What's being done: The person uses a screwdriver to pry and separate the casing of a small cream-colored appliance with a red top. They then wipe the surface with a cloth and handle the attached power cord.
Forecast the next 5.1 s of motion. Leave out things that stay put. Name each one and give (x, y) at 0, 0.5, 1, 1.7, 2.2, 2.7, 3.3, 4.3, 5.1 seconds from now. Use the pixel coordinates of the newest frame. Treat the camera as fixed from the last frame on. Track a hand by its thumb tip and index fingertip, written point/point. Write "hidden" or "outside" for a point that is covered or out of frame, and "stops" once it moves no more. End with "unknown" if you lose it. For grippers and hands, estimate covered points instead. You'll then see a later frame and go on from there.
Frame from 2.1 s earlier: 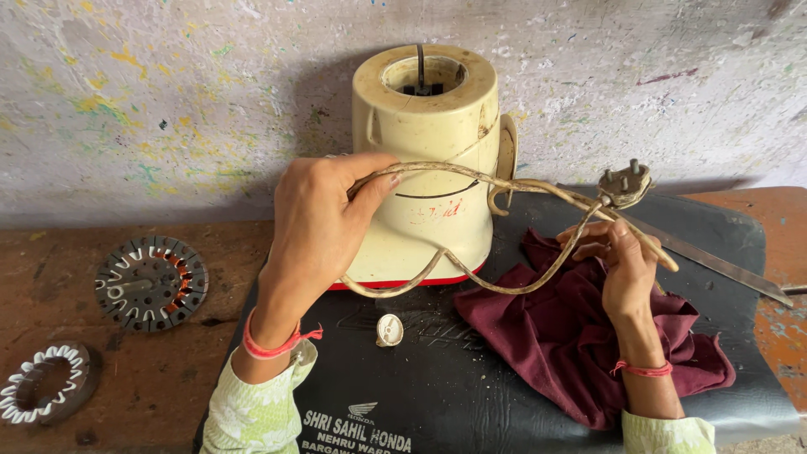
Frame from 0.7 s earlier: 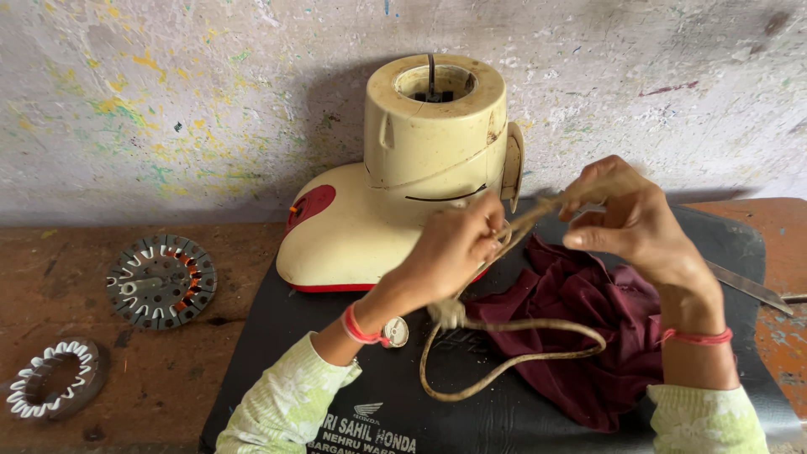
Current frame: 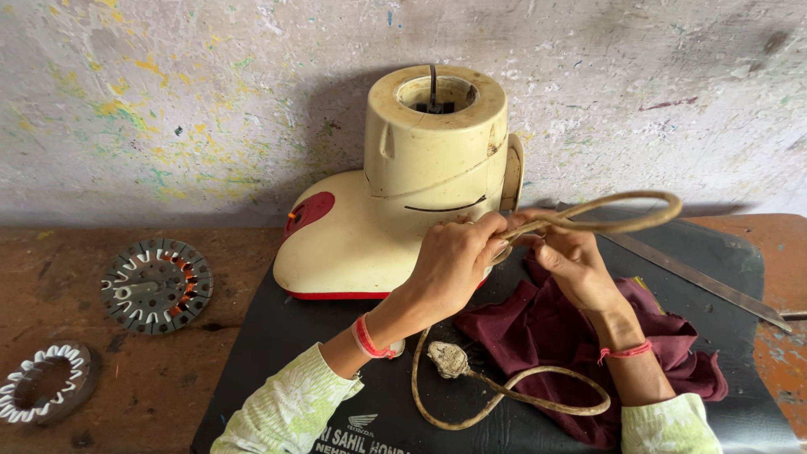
beige power cord with plug: (530, 271) (568, 270) (556, 268) (543, 291) (531, 283) (513, 291) (513, 288) (516, 249) (536, 301)
maroon cloth: (580, 347) (580, 347) (580, 347) (580, 347) (580, 347) (580, 347) (588, 350) (609, 352) (620, 358)
left hand: (505, 239)/(500, 234) (520, 255)/(499, 257) (524, 239)/(510, 253) (518, 241)/(510, 230) (502, 240)/(515, 197) (504, 256)/(515, 220) (493, 267)/(503, 227) (488, 268)/(513, 218) (525, 288)/(556, 251)
right hand: (541, 250)/(525, 218) (613, 200)/(608, 202) (582, 241)/(598, 224) (602, 242)/(605, 229) (539, 144)/(532, 145) (516, 205)/(521, 210) (521, 238)/(514, 239) (524, 253)/(520, 253) (540, 274)/(529, 291)

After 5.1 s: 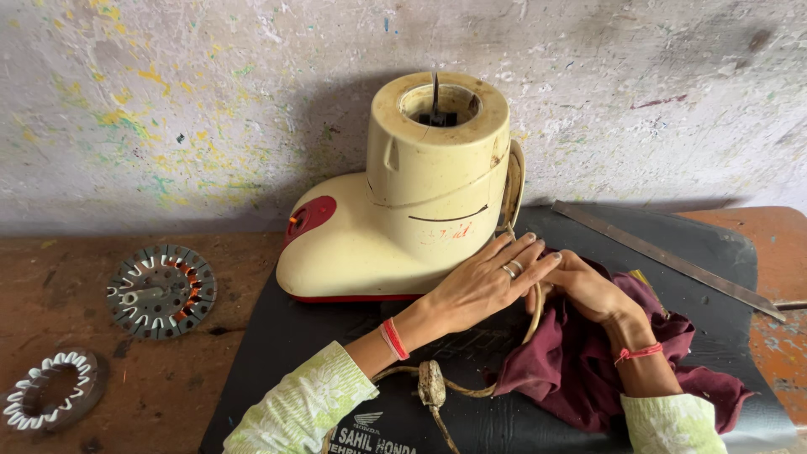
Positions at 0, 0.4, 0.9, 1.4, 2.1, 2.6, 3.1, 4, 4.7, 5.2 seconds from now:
beige power cord with plug: (532, 296) (527, 290) (538, 276) (570, 248) (526, 259) (531, 247) (523, 241) (516, 225) (518, 241) (522, 253)
maroon cloth: (608, 351) (608, 351) (608, 351) (609, 331) (611, 332) (611, 332) (611, 332) (629, 350) stops
left hand: (521, 284)/(551, 247) (538, 273)/(526, 265) (534, 247)/(532, 248) (512, 241)/(509, 226) (524, 251)/(540, 224) (484, 266)/(513, 218) (486, 272)/(516, 217) (488, 278)/(504, 233) (477, 293)/(497, 251) (493, 310)/(488, 303)
right hand: (536, 271)/(526, 288) (584, 368)/(502, 339) (567, 328)/(550, 345) (564, 144)/(563, 141) (506, 160)/(498, 167) (508, 163)/(502, 170) (506, 211)/(503, 220) (513, 236)/(517, 244) (521, 248)/(522, 255) (521, 253)/(506, 255)

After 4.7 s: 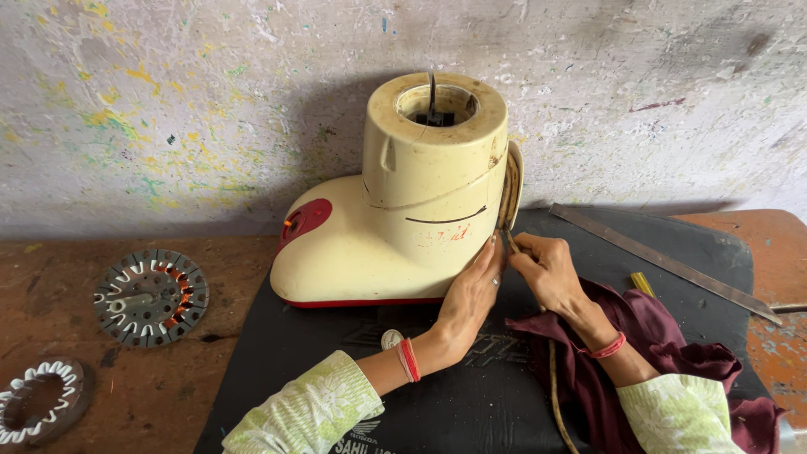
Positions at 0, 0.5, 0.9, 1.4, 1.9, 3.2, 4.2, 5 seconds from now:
beige power cord with plug: (514, 246) (519, 259) (517, 265) (522, 269) (528, 276) (522, 242) (515, 259) (539, 221)
maroon cloth: (630, 363) (630, 363) (630, 363) (630, 363) (630, 363) (627, 390) (639, 402) (637, 397)
left hand: (473, 299)/(493, 256) (489, 316)/(484, 309) (508, 267)/(518, 257) (524, 269)/(514, 250) (521, 242)/(501, 245) (492, 246)/(515, 219) (536, 323)/(518, 315) (520, 231)/(505, 275)
right hand: (517, 253)/(518, 260) (518, 259)/(502, 260) (531, 258)/(512, 264) (550, 259)/(533, 279) (661, 410)/(551, 369) (503, 225)/(513, 228) (523, 248)/(513, 283) (538, 289)/(522, 297)

